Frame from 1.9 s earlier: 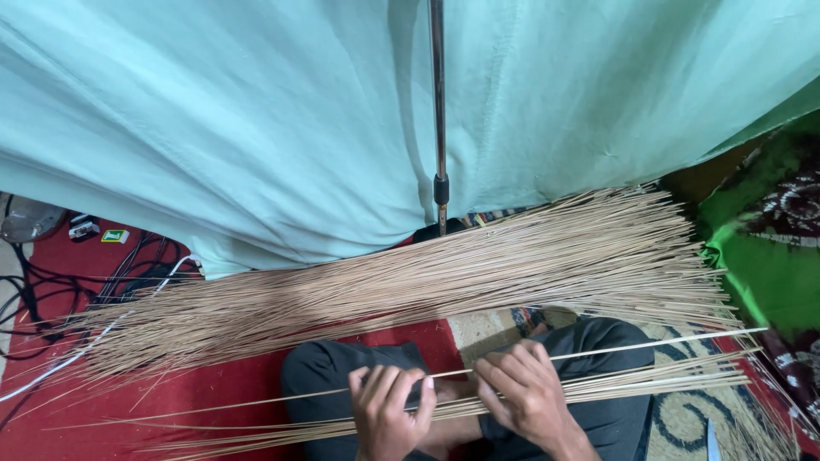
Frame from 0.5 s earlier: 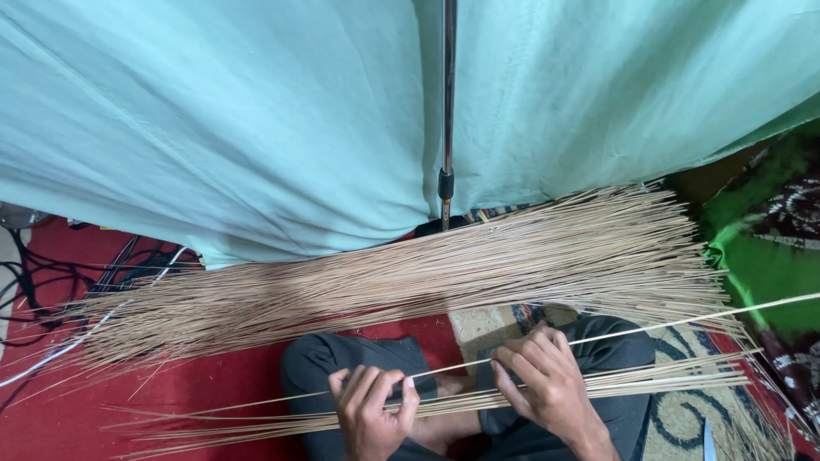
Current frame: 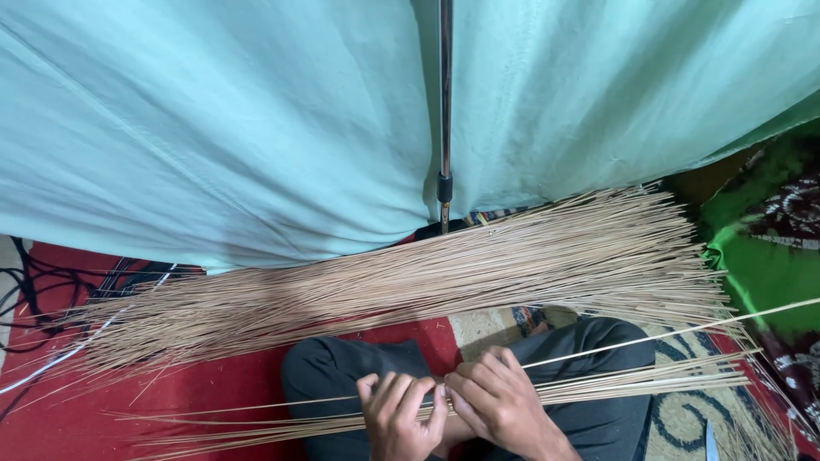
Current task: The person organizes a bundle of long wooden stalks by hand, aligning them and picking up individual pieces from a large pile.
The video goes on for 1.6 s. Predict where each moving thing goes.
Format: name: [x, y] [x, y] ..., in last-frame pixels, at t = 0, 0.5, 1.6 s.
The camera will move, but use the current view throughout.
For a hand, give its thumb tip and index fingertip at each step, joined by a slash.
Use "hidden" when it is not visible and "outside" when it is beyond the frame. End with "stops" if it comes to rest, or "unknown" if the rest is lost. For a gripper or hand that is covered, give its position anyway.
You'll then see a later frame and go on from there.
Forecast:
left hand: [440, 382]/[434, 388] [397, 380]/[398, 383] [402, 385]/[404, 392]
right hand: [447, 388]/[447, 377] [471, 369]/[474, 363] [434, 381]/[448, 378]

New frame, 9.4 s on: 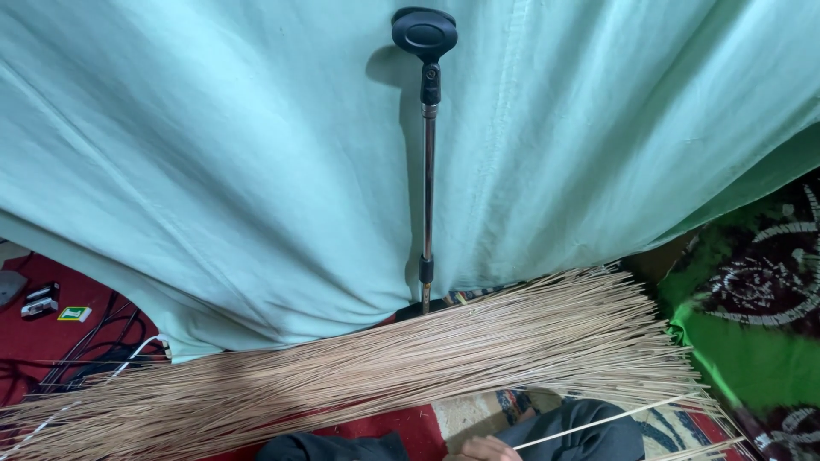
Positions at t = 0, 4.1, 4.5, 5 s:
small bundle of wooden stalks: [698, 452] outside outside outside

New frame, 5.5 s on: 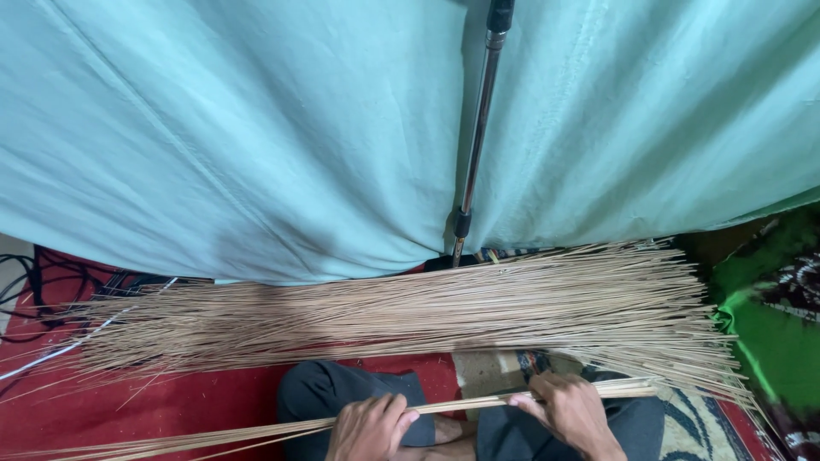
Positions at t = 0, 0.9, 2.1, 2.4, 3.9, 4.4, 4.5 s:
small bundle of wooden stalks: [365, 416] [336, 410] [341, 412] [340, 414] [350, 412] [374, 408] [382, 406]
left hand: [417, 413]/[396, 414] [390, 402]/[370, 403] [408, 403]/[385, 409] [412, 406]/[389, 410] [446, 403]/[422, 404] [410, 409]/[385, 406] [418, 409]/[390, 409]
right hand: [512, 399]/[544, 402] [633, 338]/[582, 340] [600, 332]/[563, 337] [621, 331]/[560, 337] [473, 408]/[495, 397] [515, 403]/[537, 397] [518, 403]/[540, 398]

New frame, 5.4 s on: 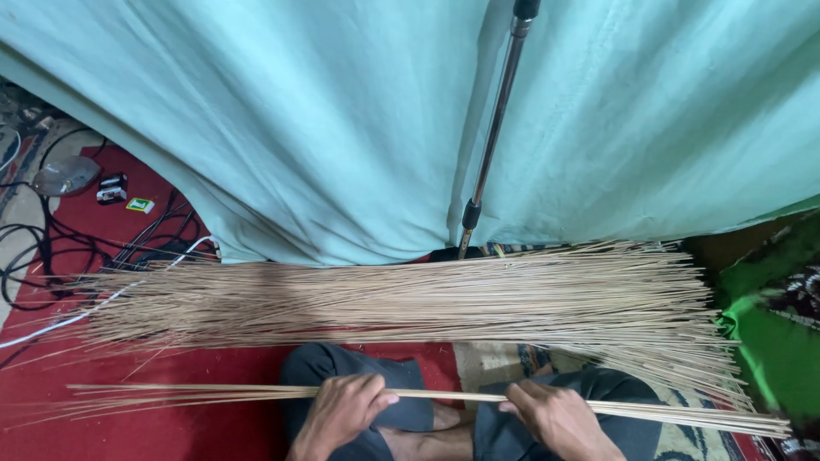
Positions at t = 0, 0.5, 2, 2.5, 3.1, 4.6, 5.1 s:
small bundle of wooden stalks: [423, 394] [412, 410] [380, 457] stops
single thin wooden stalk: hidden hidden hidden hidden hidden [440, 376] [421, 394]
left hand: [397, 396]/[372, 396] [381, 415]/[354, 423] [403, 324]/[409, 318] [403, 323]/[410, 316] [405, 326]/[407, 319] [252, 367]/[264, 351] [258, 383]/[271, 364]
right hand: [502, 409]/[518, 405] [518, 434]/[532, 434] [474, 331]/[476, 323] [479, 328]/[471, 306] [482, 327]/[477, 318] [563, 378]/[561, 360] [433, 406]/[432, 388]

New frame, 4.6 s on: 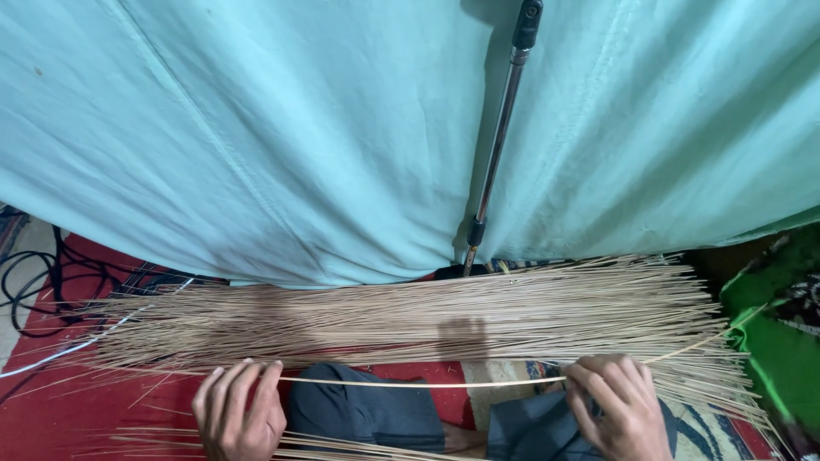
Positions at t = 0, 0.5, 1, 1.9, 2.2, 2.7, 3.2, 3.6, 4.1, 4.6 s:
single thin wooden stalk: [448, 385] [431, 402] [421, 408] [482, 394] [504, 404] [472, 389] [464, 396] [427, 412] [434, 393] [409, 410]
left hand: [269, 379]/[280, 364] [275, 395]/[286, 377] [373, 415]/[379, 396] [377, 409]/[380, 391] [431, 421]/[432, 403] [369, 406]/[369, 403] [406, 409]/[408, 392] [441, 412]/[435, 410] [386, 403]/[381, 400] [458, 402]/[452, 409]
right hand: [567, 385]/[564, 368] [443, 413]/[442, 395] [412, 413]/[410, 403] [464, 404]/[463, 390] [438, 418]/[438, 406] [491, 395]/[486, 382] [478, 400]/[478, 390] [455, 420]/[451, 407] [511, 388]/[511, 379] [468, 413]/[465, 398]

